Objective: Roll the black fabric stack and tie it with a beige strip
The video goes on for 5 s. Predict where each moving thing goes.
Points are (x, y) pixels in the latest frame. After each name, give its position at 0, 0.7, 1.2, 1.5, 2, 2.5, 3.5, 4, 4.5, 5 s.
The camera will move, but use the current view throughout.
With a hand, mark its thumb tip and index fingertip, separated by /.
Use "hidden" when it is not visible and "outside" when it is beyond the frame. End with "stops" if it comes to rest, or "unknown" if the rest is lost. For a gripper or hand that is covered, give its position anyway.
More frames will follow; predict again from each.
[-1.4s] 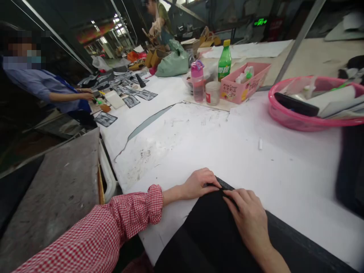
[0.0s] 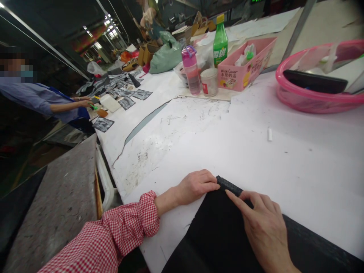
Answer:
black fabric piece: (232, 238) (234, 238) (235, 241) (235, 245) (247, 262) (253, 267) outside outside outside outside
left hand: (215, 188)/(220, 188) (216, 189)/(221, 188) (216, 189)/(222, 188) (213, 188)/(219, 186) (220, 197)/(229, 190) (218, 197)/(232, 193) (228, 204)/(241, 200) (236, 211)/(252, 208) (245, 218)/(264, 216) (253, 224)/(274, 224)
right hand: (244, 203)/(229, 190) (244, 204)/(228, 190) (243, 204)/(228, 190) (241, 204)/(227, 189) (237, 204)/(228, 191) (250, 211)/(240, 198) (267, 222)/(255, 209) (276, 229)/(264, 215) (282, 234)/(268, 218) (313, 253)/(291, 234)

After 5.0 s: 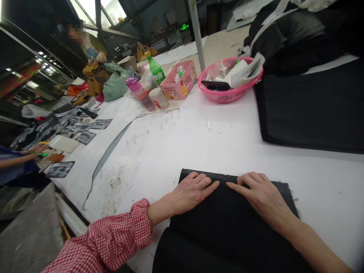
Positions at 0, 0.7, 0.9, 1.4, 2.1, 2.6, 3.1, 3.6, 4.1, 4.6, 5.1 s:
black fabric piece: (227, 229) (232, 230) (233, 231) (235, 232) (236, 232) (237, 233) (240, 233) (242, 233) stops
left hand: (208, 190)/(219, 183) (217, 192)/(228, 184) (219, 193)/(232, 185) (227, 194)/(240, 187) (237, 196)/(250, 189) (243, 199)/(257, 192) (252, 201)/(265, 193) (258, 202)/(274, 195) (268, 206)/(283, 197) (271, 205)/(288, 198) (274, 206)/(293, 199)
right hand: (241, 188)/(228, 184) (249, 191)/(238, 187) (250, 191)/(238, 187) (261, 194)/(249, 188) (278, 195)/(260, 190) (281, 196)/(263, 191) (293, 198)/(274, 193) (304, 201)/(284, 195) (303, 204)/(285, 196) (311, 204)/(300, 194) (308, 204)/(297, 198)

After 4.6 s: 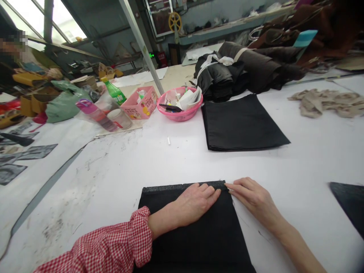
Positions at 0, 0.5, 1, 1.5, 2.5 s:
right hand: (234, 191)/(227, 186) (233, 192)/(227, 189) (235, 193)/(227, 190) (240, 194)/(228, 186) (240, 198)/(227, 188)

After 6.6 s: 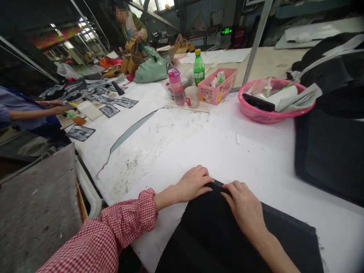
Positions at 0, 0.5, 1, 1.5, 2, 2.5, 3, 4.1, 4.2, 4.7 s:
black fabric piece: (225, 235) (227, 233) (226, 234) (227, 235) (235, 249) (239, 251) (230, 240) (222, 226) stops
left hand: (214, 192)/(214, 183) (214, 192)/(213, 180) (214, 191)/(213, 181) (206, 191)/(202, 174) (217, 192)/(213, 191) (218, 193)/(212, 190) (217, 193)/(212, 187) (204, 183)/(208, 182) stops
right hand: (224, 192)/(224, 190) (224, 193)/(223, 195) (227, 196)/(223, 195) (227, 196)/(224, 187) (237, 201)/(235, 194) (339, 239)/(344, 230) (220, 191)/(218, 187) (223, 191)/(214, 184) stops

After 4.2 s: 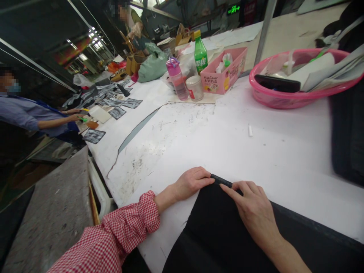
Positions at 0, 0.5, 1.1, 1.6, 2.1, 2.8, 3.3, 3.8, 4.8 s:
black fabric piece: (232, 235) (232, 233) (232, 233) (233, 234) (232, 234) (232, 236) (236, 240) (244, 246) (250, 252)
left hand: (210, 183)/(215, 182) (209, 183)/(213, 183) (209, 184)/(214, 182) (209, 183)/(214, 182) (209, 183)/(215, 182) (208, 184)/(214, 182) (203, 182)/(209, 179) (212, 189)/(220, 184) (219, 194)/(231, 188)
right hand: (233, 193)/(222, 185) (235, 193)/(221, 184) (234, 194)/(220, 183) (233, 193)/(221, 181) (235, 195)/(220, 182) (235, 194)/(220, 182) (234, 194)/(220, 183) (237, 194)/(231, 187) (249, 202)/(240, 194)

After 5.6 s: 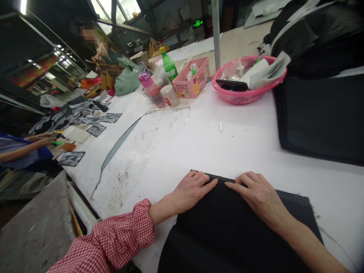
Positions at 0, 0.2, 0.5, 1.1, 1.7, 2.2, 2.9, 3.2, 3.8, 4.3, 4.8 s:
black fabric piece: (231, 231) (232, 232) (234, 233) (238, 235) (242, 237) (245, 240) (247, 243) (248, 244) (251, 244) (253, 244) (254, 242)
left hand: (208, 188)/(218, 181) (210, 189)/(219, 181) (212, 190)/(223, 183) (219, 192)/(230, 185) (225, 194)/(237, 187) (231, 196)/(245, 189) (243, 200)/(257, 194) (247, 201)/(262, 195) (257, 205)/(273, 199) (265, 207)/(283, 201) (273, 209)/(292, 204)
right hand: (236, 190)/(227, 184) (236, 190)/(227, 184) (240, 191)/(230, 185) (251, 194)/(239, 188) (258, 196)/(247, 191) (271, 200)/(259, 194) (279, 203)/(264, 196) (290, 205)/(274, 198) (304, 210)/(284, 201) (318, 213)/(296, 204) (322, 216)/(302, 207)

